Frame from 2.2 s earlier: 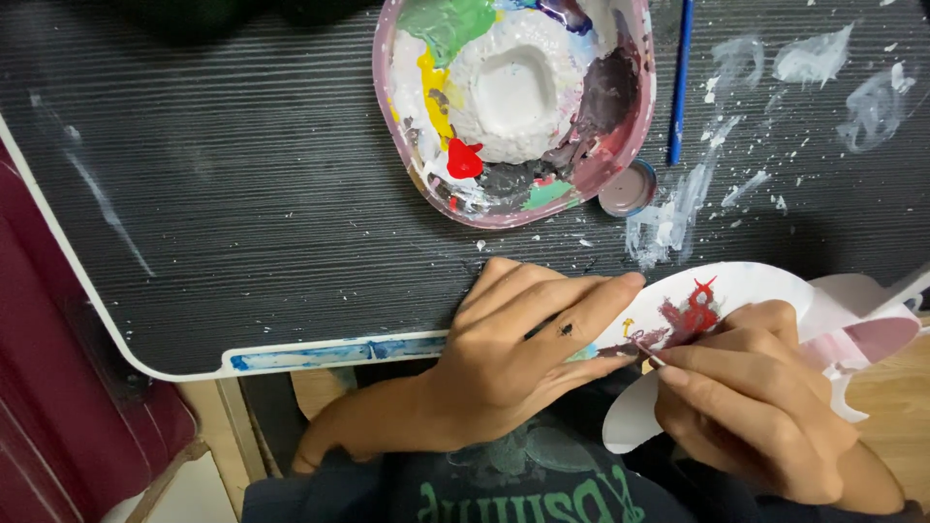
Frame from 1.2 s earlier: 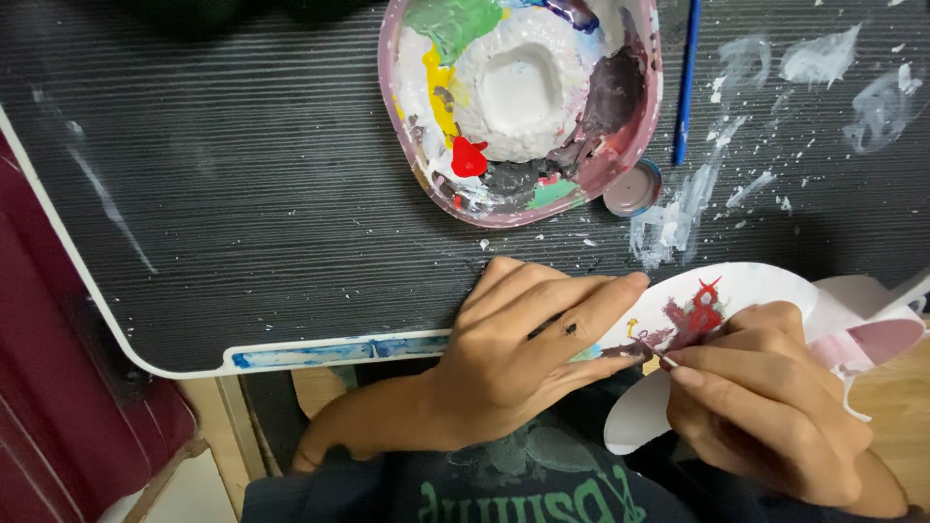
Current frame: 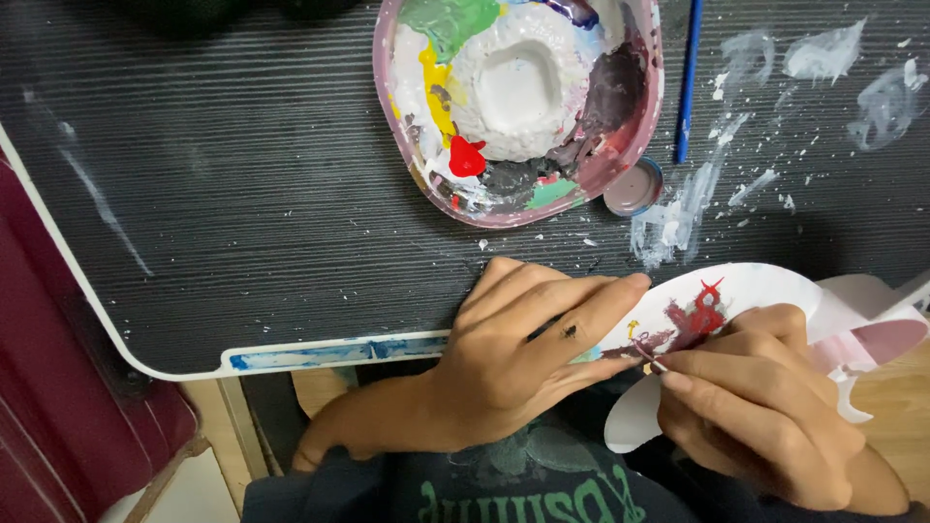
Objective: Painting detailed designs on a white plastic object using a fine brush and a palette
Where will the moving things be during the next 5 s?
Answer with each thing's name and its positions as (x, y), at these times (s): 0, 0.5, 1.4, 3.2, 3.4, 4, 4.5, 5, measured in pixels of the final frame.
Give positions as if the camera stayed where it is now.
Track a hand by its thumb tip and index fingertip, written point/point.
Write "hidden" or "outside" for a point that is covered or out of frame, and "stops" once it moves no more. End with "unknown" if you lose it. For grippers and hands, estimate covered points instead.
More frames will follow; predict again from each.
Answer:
white plastic fan propeller with pink hub: (799, 304) (801, 303) (803, 302) (802, 306) (801, 307) (806, 311) (802, 334) (819, 330)
small fine detail brush: (652, 360) (651, 359) (655, 360) (650, 361) (653, 363) (658, 380) (778, 392) (767, 368)
right hand: (660, 364)/(675, 380) (659, 381)/(680, 383) (667, 364)/(678, 378) (659, 381)/(677, 383) (679, 371)/(684, 382) (675, 422)/(688, 403) (812, 344)/(804, 394) (772, 379)/(776, 392)

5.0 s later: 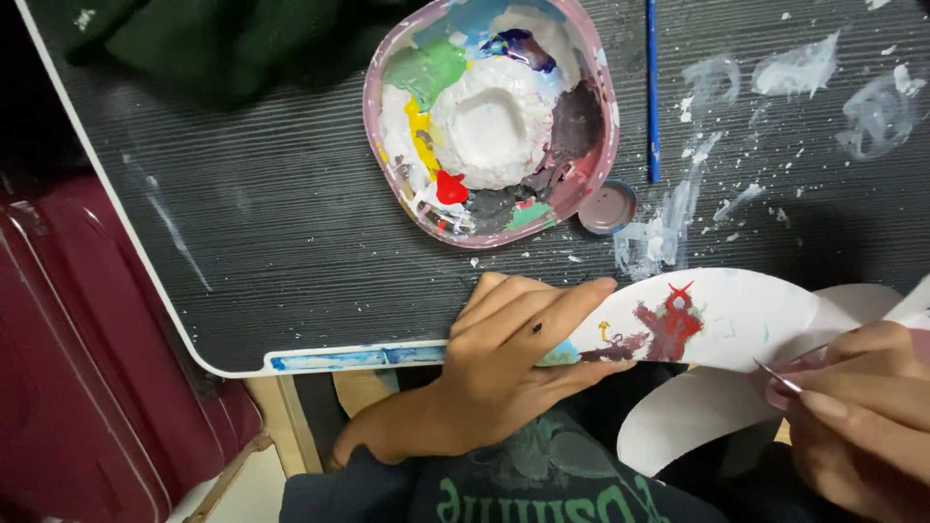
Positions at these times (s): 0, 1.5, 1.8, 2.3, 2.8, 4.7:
white plastic fan propeller with pink hub: (782, 334) (801, 358) (799, 358) (808, 365) (818, 376) (785, 365)
small fine detail brush: (783, 381) (807, 440) (805, 436) (812, 439) (838, 474) (891, 435)
left hand: (626, 357)/(603, 290) (625, 376)/(610, 311) (622, 377)/(609, 316) (624, 380)/(612, 320) (635, 388)/(625, 334) (628, 381)/(612, 303)
right hand: (788, 392)/(793, 406) (810, 458)/(786, 390) (847, 460)/(847, 451) (831, 453)/(848, 454) (901, 494)/(860, 467) (786, 390)/(892, 428)

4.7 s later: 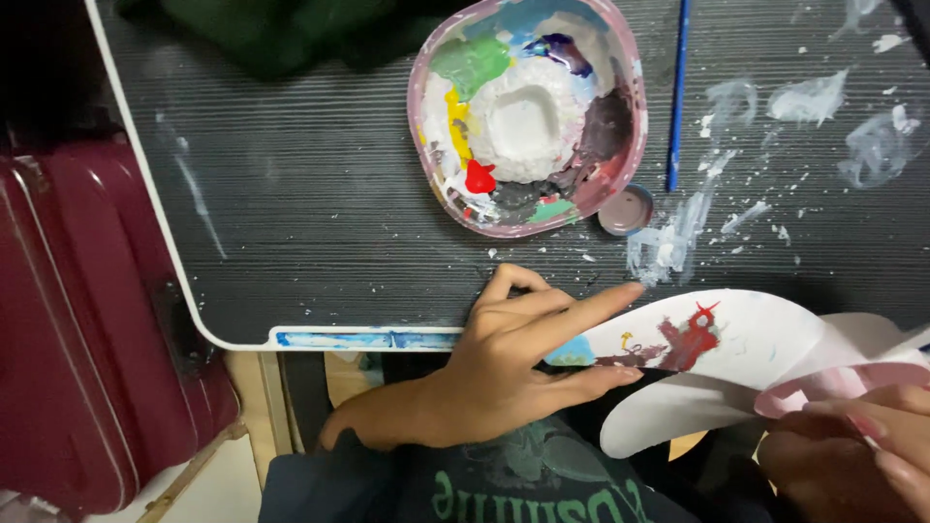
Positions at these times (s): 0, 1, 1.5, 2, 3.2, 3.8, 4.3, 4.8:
white plastic fan propeller with pink hub: (785, 352) (782, 352) (777, 347) (775, 348) (778, 347) (778, 347) (781, 349) (770, 333)
small fine detail brush: (866, 439) (863, 421) (855, 421) hidden (842, 427) (836, 425) (830, 419) (710, 402)
left hand: (635, 365)/(627, 289) (633, 361)/(630, 304) (630, 362)/(623, 301) (629, 356)/(620, 301) (630, 357)/(622, 303) (630, 358)/(622, 302) (630, 363)/(616, 310) (631, 368)/(605, 322)
right hand: (772, 394)/(868, 433) (788, 396)/(794, 416) (818, 417)/(811, 415) unknown

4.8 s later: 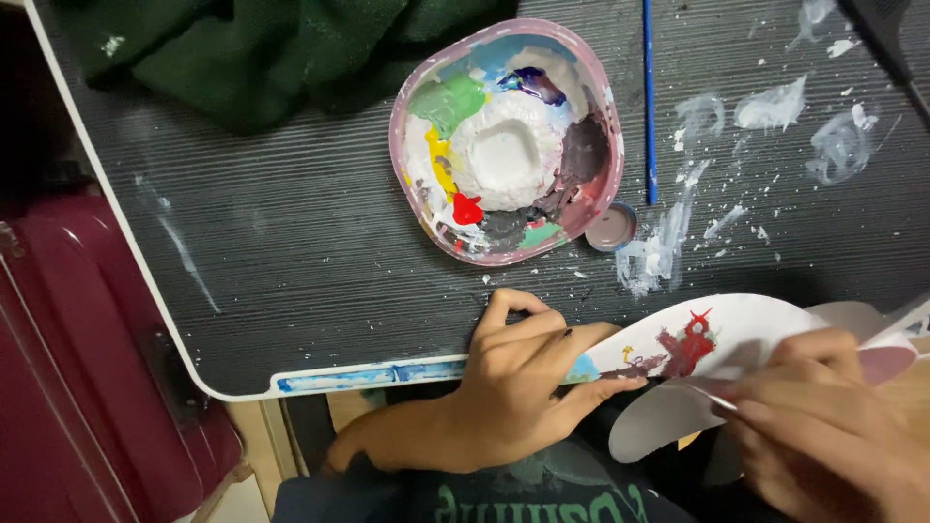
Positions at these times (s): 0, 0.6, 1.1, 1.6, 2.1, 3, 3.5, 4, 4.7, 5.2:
white plastic fan propeller with pink hub: (770, 334) (737, 359) (718, 343) (685, 346) (671, 345) (670, 345) (675, 356) (718, 306) (710, 303) (720, 305)
small fine detail brush: (716, 398) (647, 243) (625, 227) (485, 208) (482, 226) (454, 199) (478, 218) (619, 357) (613, 360) (631, 345)
left hand: (641, 378)/(611, 336) (640, 377)/(604, 328) (628, 370)/(593, 321) (627, 363)/(587, 305) (624, 359)/(583, 299) (623, 360)/(585, 297) (623, 365)/(589, 300) (626, 365)/(598, 308) stops
right hand: (736, 417)/(730, 401) (679, 261)/(670, 240) (651, 246)/(640, 225) (520, 228)/(514, 215) (517, 234)/(499, 216) (490, 220)/(471, 198) (526, 252)/(509, 236) (674, 421)/(641, 366) (668, 423)/(633, 363) (681, 405)/(650, 352)

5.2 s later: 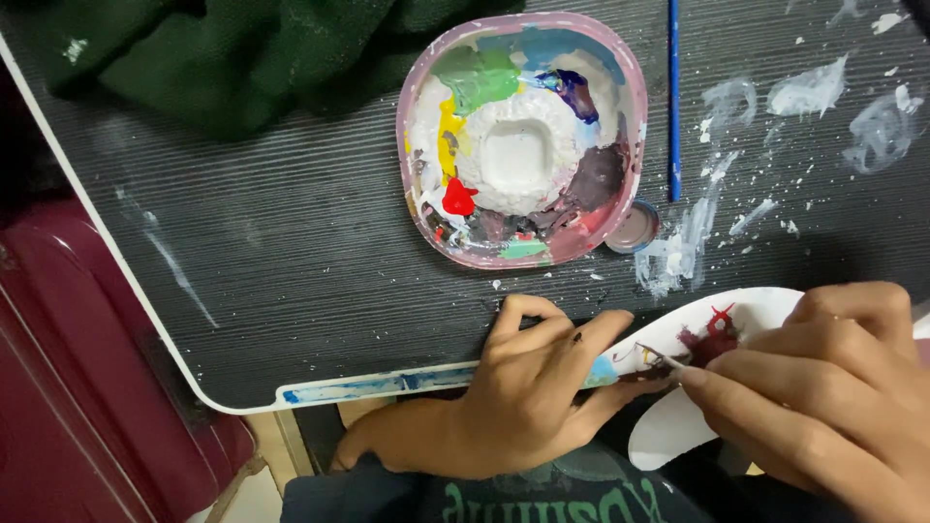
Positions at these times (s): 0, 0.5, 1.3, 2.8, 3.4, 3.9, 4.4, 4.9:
small fine detail brush: (664, 359) (653, 367) (653, 368) (654, 355) (666, 363) (669, 357) (667, 351) (677, 331)
right hand: (722, 425)/(686, 367) (712, 440)/(676, 374) (713, 445)/(674, 373) (722, 452)/(665, 366) (736, 461)/(677, 374) (736, 452)/(688, 370) (739, 445)/(687, 361) (734, 418)/(703, 347)

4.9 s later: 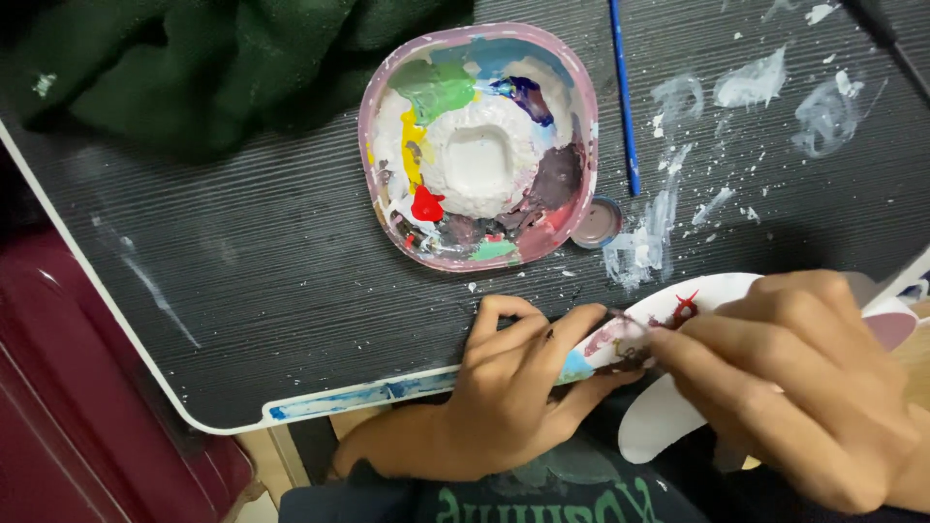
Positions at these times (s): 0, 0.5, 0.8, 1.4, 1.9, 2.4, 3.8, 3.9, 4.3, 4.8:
white plastic fan propeller with pink hub: (724, 293) (730, 295) (731, 289) (768, 344) (730, 336) (720, 332) (705, 297) (702, 298) (701, 297) (695, 295)
small fine detail brush: (632, 323) (657, 322) (661, 309) (789, 210) (550, 114) (521, 105) (602, 355) (600, 359) (597, 356) (592, 355)
left hand: (634, 370)/(597, 309) (637, 374)/(599, 310) (637, 374)/(598, 312) (635, 375)/(593, 313) (627, 376)/(580, 314) (623, 368)/(578, 311) (619, 369)/(580, 306) (616, 371)/(582, 306) (612, 367)/(580, 304) (610, 366)/(579, 306)
right hand: (687, 401)/(657, 336) (698, 372)/(677, 323) (703, 362)/(681, 314) (846, 230)/(825, 205) (573, 108)/(567, 104) (533, 95)/(530, 100) (693, 437)/(621, 363) (683, 440)/(619, 362) (665, 445)/(611, 366) (654, 429)/(608, 359)

